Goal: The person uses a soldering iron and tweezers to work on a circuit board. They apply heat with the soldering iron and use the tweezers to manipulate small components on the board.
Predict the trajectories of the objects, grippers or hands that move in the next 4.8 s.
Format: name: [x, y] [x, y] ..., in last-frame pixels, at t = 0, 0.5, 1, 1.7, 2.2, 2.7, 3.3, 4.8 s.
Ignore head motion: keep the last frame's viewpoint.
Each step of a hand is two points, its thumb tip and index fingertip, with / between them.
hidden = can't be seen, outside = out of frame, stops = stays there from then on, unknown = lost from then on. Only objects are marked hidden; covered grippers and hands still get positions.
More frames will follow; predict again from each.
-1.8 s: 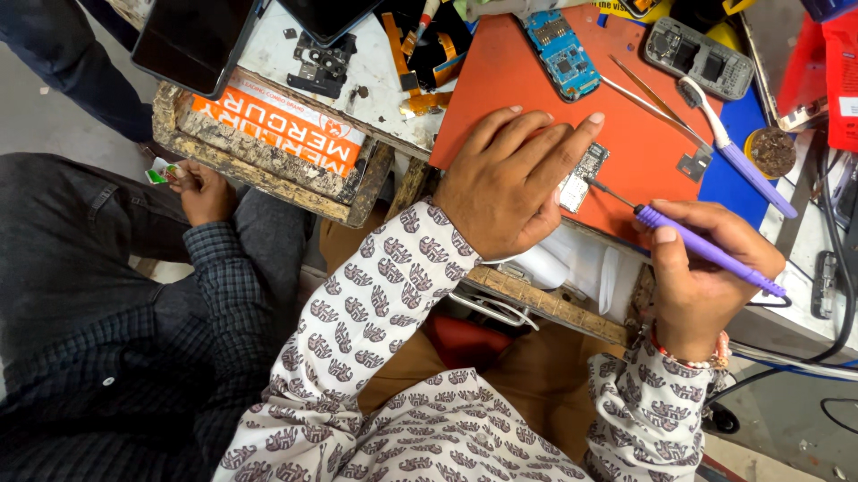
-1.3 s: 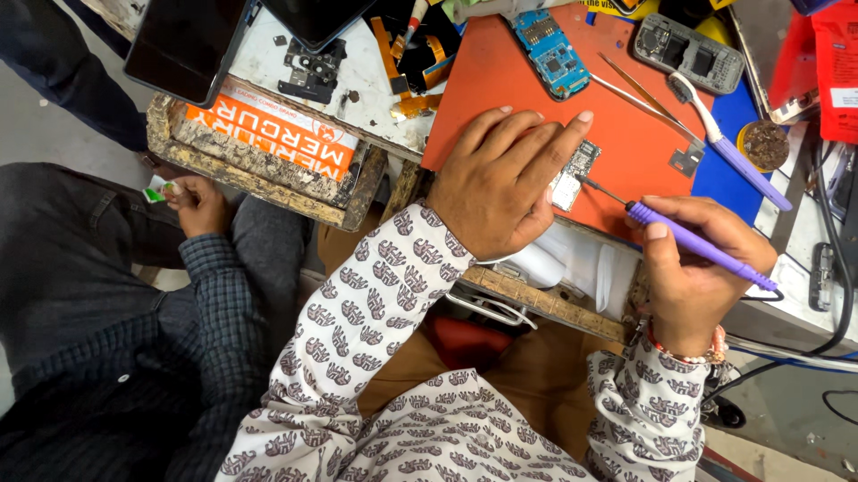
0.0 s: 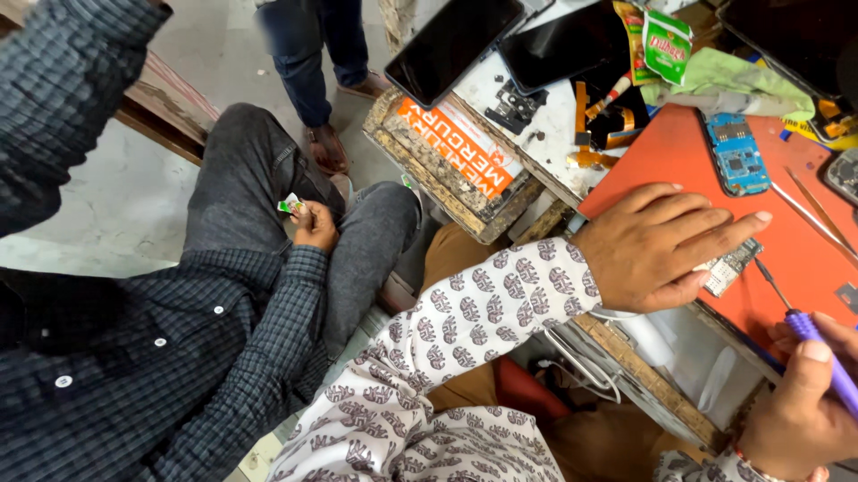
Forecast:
purple soldering iron: [818, 348] [808, 362] [809, 361] [809, 361] [812, 367] [816, 362] [825, 392] [787, 372]
small silver phone circuit board: [727, 262] [723, 265] [723, 261] [719, 271] [731, 275] [734, 296] [750, 302] [748, 291]
left hand: [702, 278]/[767, 217] [698, 292]/[752, 211] [723, 298]/[764, 205] [692, 293]/[773, 213] [697, 293]/[763, 220] [705, 300]/[759, 239] [711, 297]/[757, 241] [713, 313]/[762, 244]
right hand: [805, 364]/[802, 340] [801, 350]/[808, 335] [796, 354]/[805, 342] [794, 358]/[803, 346] [797, 359]/[806, 346] [798, 340]/[820, 337] [812, 357]/[828, 355] [762, 342]/[776, 335]

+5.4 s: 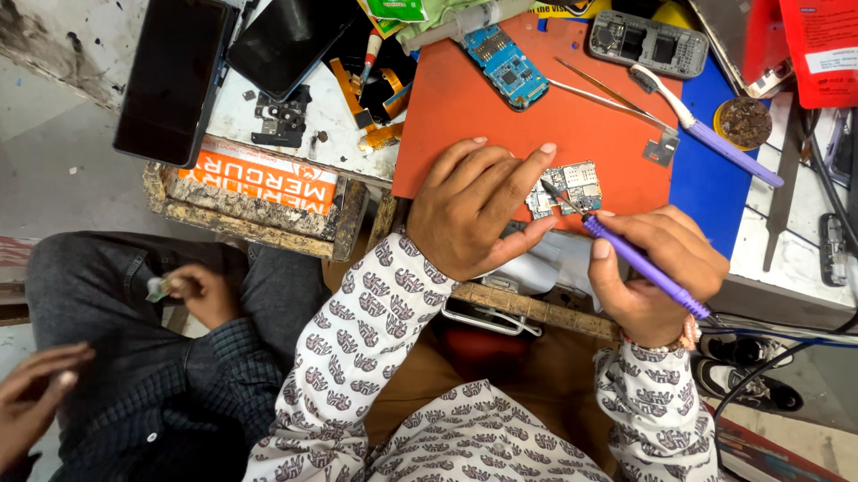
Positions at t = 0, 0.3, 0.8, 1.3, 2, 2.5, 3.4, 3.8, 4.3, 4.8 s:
left hand: [554, 221]/[549, 142] [549, 218]/[547, 143] [552, 218]/[552, 141] [552, 221]/[551, 142] [552, 217]/[552, 140] [553, 219]/[553, 140] [536, 228]/[552, 160] [527, 209]/[554, 137] [535, 207]/[550, 133] [537, 207]/[549, 135]
right hand: [600, 227]/[609, 217] [598, 230]/[603, 216] [597, 231]/[606, 215] [597, 232]/[605, 217] [595, 231]/[602, 216] [593, 230]/[604, 214] [601, 250]/[604, 223] [600, 230]/[605, 216] [601, 231]/[606, 211] [613, 228]/[618, 216]

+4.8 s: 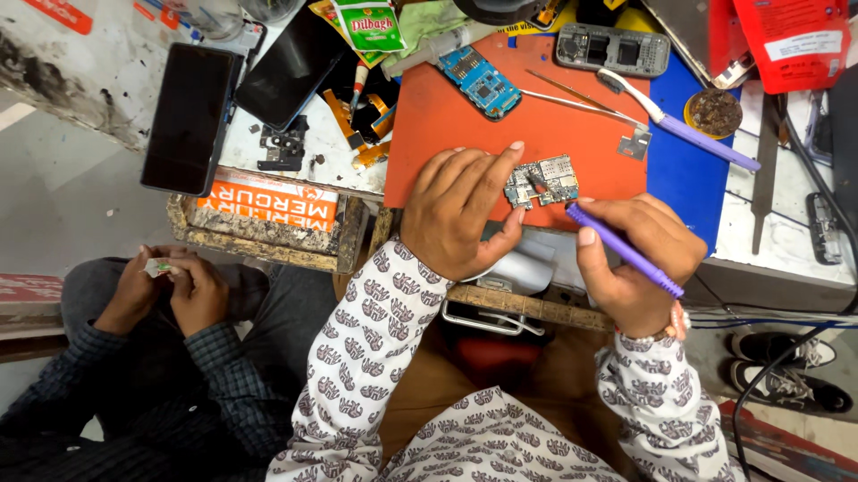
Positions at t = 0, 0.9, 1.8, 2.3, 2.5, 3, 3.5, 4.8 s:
purple soldering iron: [606, 236] [586, 235] [573, 234] [575, 234] [573, 235] [571, 236] [576, 235] [570, 243]
left hand: [517, 208]/[516, 140] [508, 200]/[496, 129] stops
right hand: [587, 220]/[590, 209] [565, 218]/[570, 207] [553, 217]/[558, 204] [556, 218]/[561, 204] [553, 221]/[558, 206] [554, 219]/[559, 207] [555, 220]/[561, 207] [553, 227]/[557, 213]

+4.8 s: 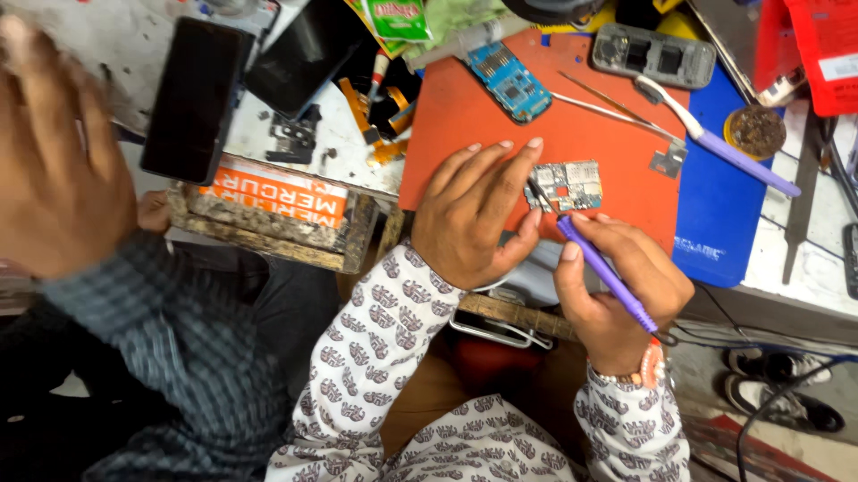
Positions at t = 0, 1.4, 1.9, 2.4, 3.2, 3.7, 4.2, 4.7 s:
purple soldering iron: [593, 256] [611, 247] [607, 246] [648, 248] [635, 260] [652, 250] [676, 248] [671, 247]
left hand: [532, 213]/[532, 143] [540, 204]/[554, 127] [537, 205]/[546, 130] [529, 203]/[539, 127] [534, 207]/[527, 119] [528, 206]/[524, 124] [587, 213]/[574, 107] [589, 240]/[560, 131]
right hand: [575, 238]/[582, 223] [599, 227]/[609, 210] [584, 226]/[595, 206] [633, 233]/[647, 208] [609, 234]/[623, 218] [626, 222]/[639, 211] [655, 227]/[667, 216] [652, 228]/[672, 210]

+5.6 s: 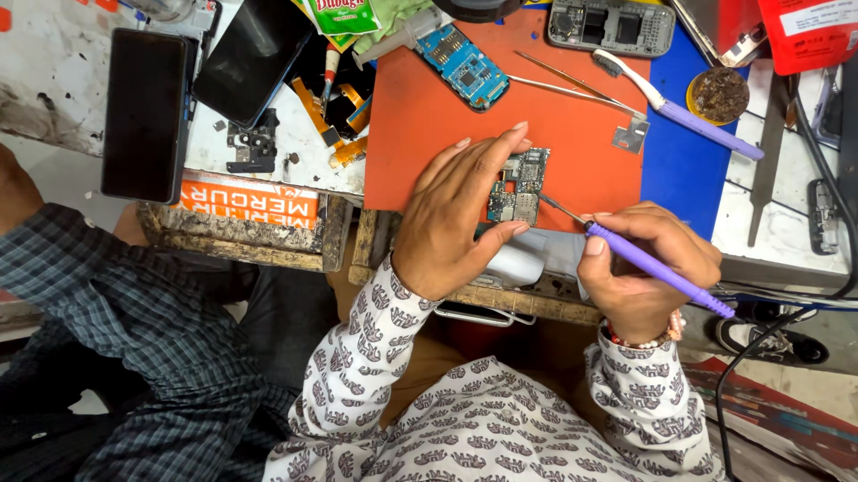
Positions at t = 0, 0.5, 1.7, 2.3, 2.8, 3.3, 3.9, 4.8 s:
purple soldering iron: [635, 256] [630, 254] [607, 270] [606, 271] [600, 274] [593, 277] [584, 277] [642, 240]
right hand: [594, 221]/[606, 221] [588, 223]/[602, 224] [571, 235]/[591, 232] [569, 237]/[590, 233] [565, 238]/[587, 234] [561, 240]/[580, 237] [558, 244]/[575, 240] [605, 218]/[618, 210]

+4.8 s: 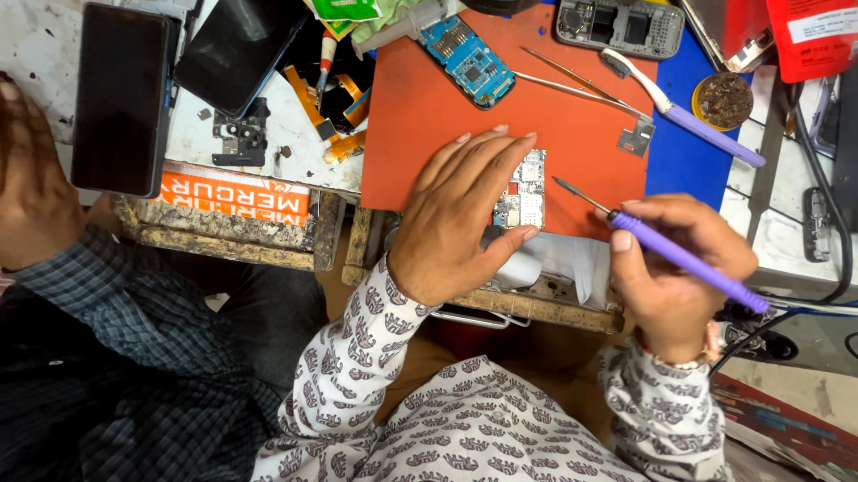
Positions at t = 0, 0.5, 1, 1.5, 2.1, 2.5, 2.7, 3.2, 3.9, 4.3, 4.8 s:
purple soldering iron: [660, 244] [672, 238] [661, 233] [659, 238] [641, 254] [639, 252] [638, 252] [638, 253] [730, 258] [755, 272] [657, 239]
metal tweezers: [579, 87] [579, 87] [579, 87] [579, 87] [579, 87] [579, 87] [579, 87] [579, 87] [579, 87] [524, 105] [433, 136]
left hand: [529, 233]/[527, 132] [541, 234]/[513, 127] [539, 235]/[511, 131] [539, 235]/[513, 133] stops
right hand: [622, 221]/[634, 211] [625, 215]/[630, 212] [613, 215]/[624, 207] [611, 216]/[622, 210] [597, 221]/[613, 217] [595, 219]/[611, 217] [593, 220]/[611, 214] [595, 219]/[611, 217] [722, 235]/[733, 222] [755, 248]/[767, 237] [632, 213]/[645, 199]

